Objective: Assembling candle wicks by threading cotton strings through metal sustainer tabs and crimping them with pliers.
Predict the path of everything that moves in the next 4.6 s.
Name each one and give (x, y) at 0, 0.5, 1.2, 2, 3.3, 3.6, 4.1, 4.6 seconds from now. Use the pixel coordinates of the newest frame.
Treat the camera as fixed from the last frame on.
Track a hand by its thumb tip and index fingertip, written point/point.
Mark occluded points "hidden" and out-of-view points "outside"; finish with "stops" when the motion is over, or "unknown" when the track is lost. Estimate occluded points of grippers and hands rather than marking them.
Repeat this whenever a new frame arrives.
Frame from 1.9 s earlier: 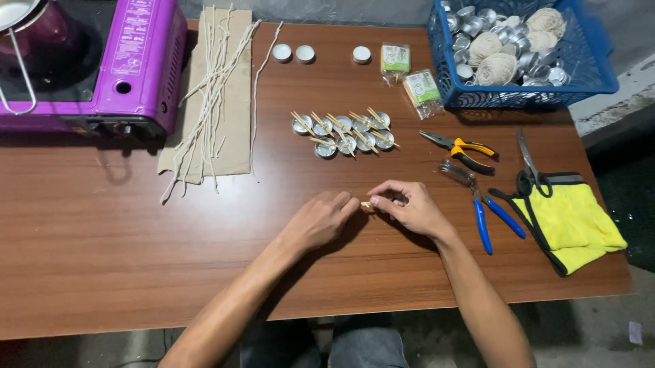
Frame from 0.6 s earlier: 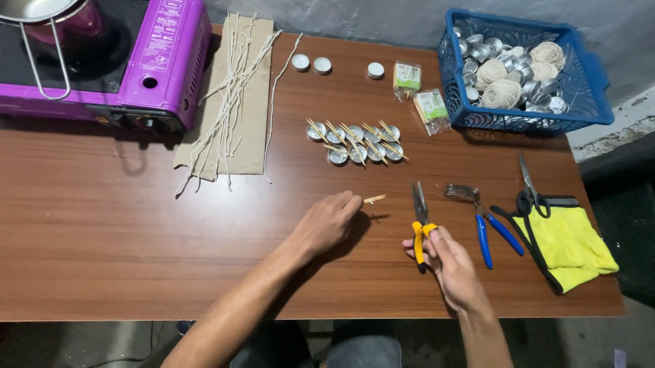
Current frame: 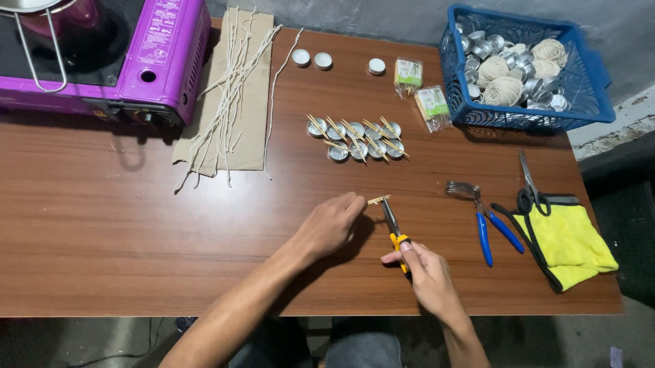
left hand: (355, 214)/(354, 217) (357, 216)/(355, 217) (357, 218)/(357, 218) (365, 217)/(357, 219) (362, 221)/(359, 221) (365, 224)/(359, 222) (363, 224)/(358, 223) (359, 219)/(356, 222)
right hand: (406, 245)/(384, 259) (402, 243)/(385, 263) (400, 245)/(386, 248) (399, 241)/(386, 259) (400, 243)/(378, 241) (401, 241)/(380, 238) (398, 243)/(384, 253) (409, 239)/(405, 261)

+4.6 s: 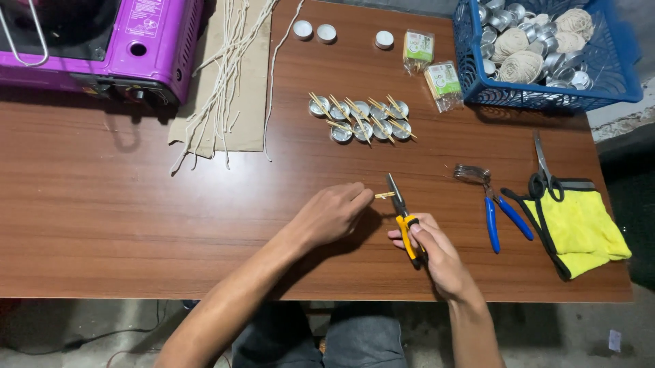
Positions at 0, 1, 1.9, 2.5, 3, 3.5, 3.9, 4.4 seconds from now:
yellow-handled needle-nose pliers: (405, 220) (424, 197) (420, 204) (421, 205) stops
toothpick wick holder with wick: (380, 195) (368, 189) (372, 195) (372, 197) stops
left hand: (363, 203)/(361, 206) (350, 193)/(352, 194) (355, 194)/(357, 197) (356, 196)/(356, 198) stops
right hand: (415, 225)/(410, 247) (415, 211)/(435, 211) (413, 216)/(431, 220) (414, 217)/(433, 220) stops

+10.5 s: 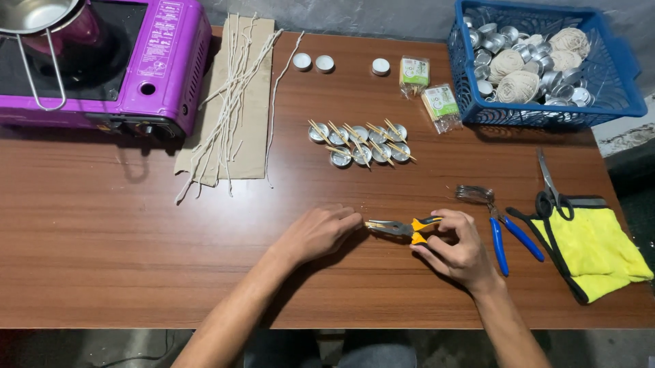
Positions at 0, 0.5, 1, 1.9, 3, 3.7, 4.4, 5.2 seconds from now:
yellow-handled needle-nose pliers: (418, 231) (416, 230) (413, 225) (416, 225) (418, 224) (418, 221) (415, 214) (409, 218)
toothpick wick holder with wick: (369, 225) (370, 225) (368, 221) (371, 222) (371, 221) (369, 222) (363, 196) (371, 199)
left hand: (354, 225)/(354, 227) (353, 227)/(355, 227) (356, 224)/(353, 226) (358, 225)/(353, 230) (358, 224)/(354, 228) (354, 228)/(365, 221) (358, 207)/(366, 213) (364, 210)/(372, 214)
right hand: (416, 244)/(432, 246) (409, 246)/(430, 240) (403, 242)/(414, 199) (404, 239)/(417, 212) (411, 237)/(424, 215) (411, 233)/(430, 230) (420, 225)/(419, 235) (414, 224)/(419, 244)

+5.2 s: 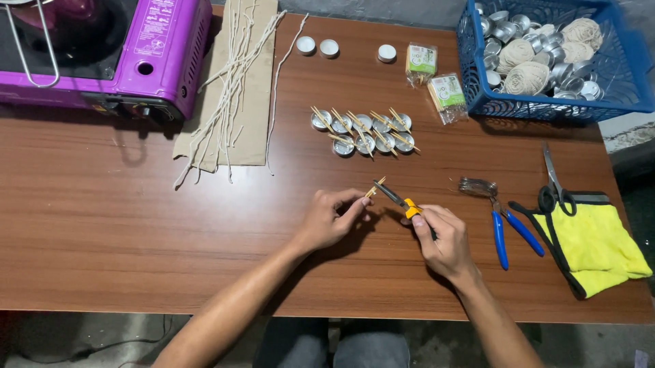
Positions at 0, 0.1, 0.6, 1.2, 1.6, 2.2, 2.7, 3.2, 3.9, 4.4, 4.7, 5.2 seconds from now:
yellow-handled needle-nose pliers: (411, 209) (411, 208) (410, 209) (406, 211) (396, 202) (396, 203) (394, 204) (395, 206) (398, 208) (396, 211) (394, 211) (413, 199)
left hand: (366, 200)/(374, 204) (366, 200)/(373, 205) (370, 203)/(377, 207) (371, 203)/(379, 210) (360, 189)/(368, 199) (359, 191)/(362, 206) (356, 189)/(362, 210) (358, 191)/(361, 213) (360, 193)/(364, 213) (361, 194)/(364, 213) (358, 196)/(362, 214) (358, 200)/(355, 220)
right hand: (416, 215)/(420, 236) (416, 214)/(420, 235) (416, 216)/(419, 237) (417, 217)/(418, 235) (401, 208)/(402, 199) (391, 215)/(399, 224) (390, 218)/(386, 218) (395, 219)/(398, 229) (398, 217)/(400, 230) (393, 220)/(399, 237) (393, 217)/(396, 236) (411, 198)/(416, 222)

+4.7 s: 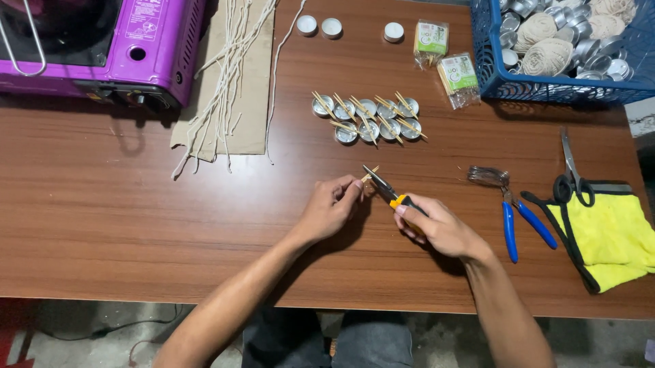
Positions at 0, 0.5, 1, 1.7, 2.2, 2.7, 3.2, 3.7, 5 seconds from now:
yellow-handled needle-nose pliers: (399, 201) (419, 189) (425, 187) (491, 151) (536, 147) (527, 148) stops
toothpick wick holder with wick: (366, 178) (370, 184) (361, 199) (365, 195) (369, 192) (361, 191) (361, 192) (360, 193) (358, 187)
left hand: (361, 185)/(365, 204) (361, 190)/(358, 211) (350, 202)/(343, 217) (355, 197)/(349, 216) (360, 193)/(352, 210) (353, 189)/(341, 208) (352, 190)/(339, 207) (352, 192)/(332, 207) (348, 189)/(339, 207)
right hand: (397, 208)/(400, 228) (416, 188)/(421, 213) (414, 206)/(437, 202) (476, 155)/(494, 176) (525, 154)/(538, 162) (512, 156)/(531, 159) (542, 52)/(535, 49) (517, 40)/(510, 38) (374, 188)/(369, 177)

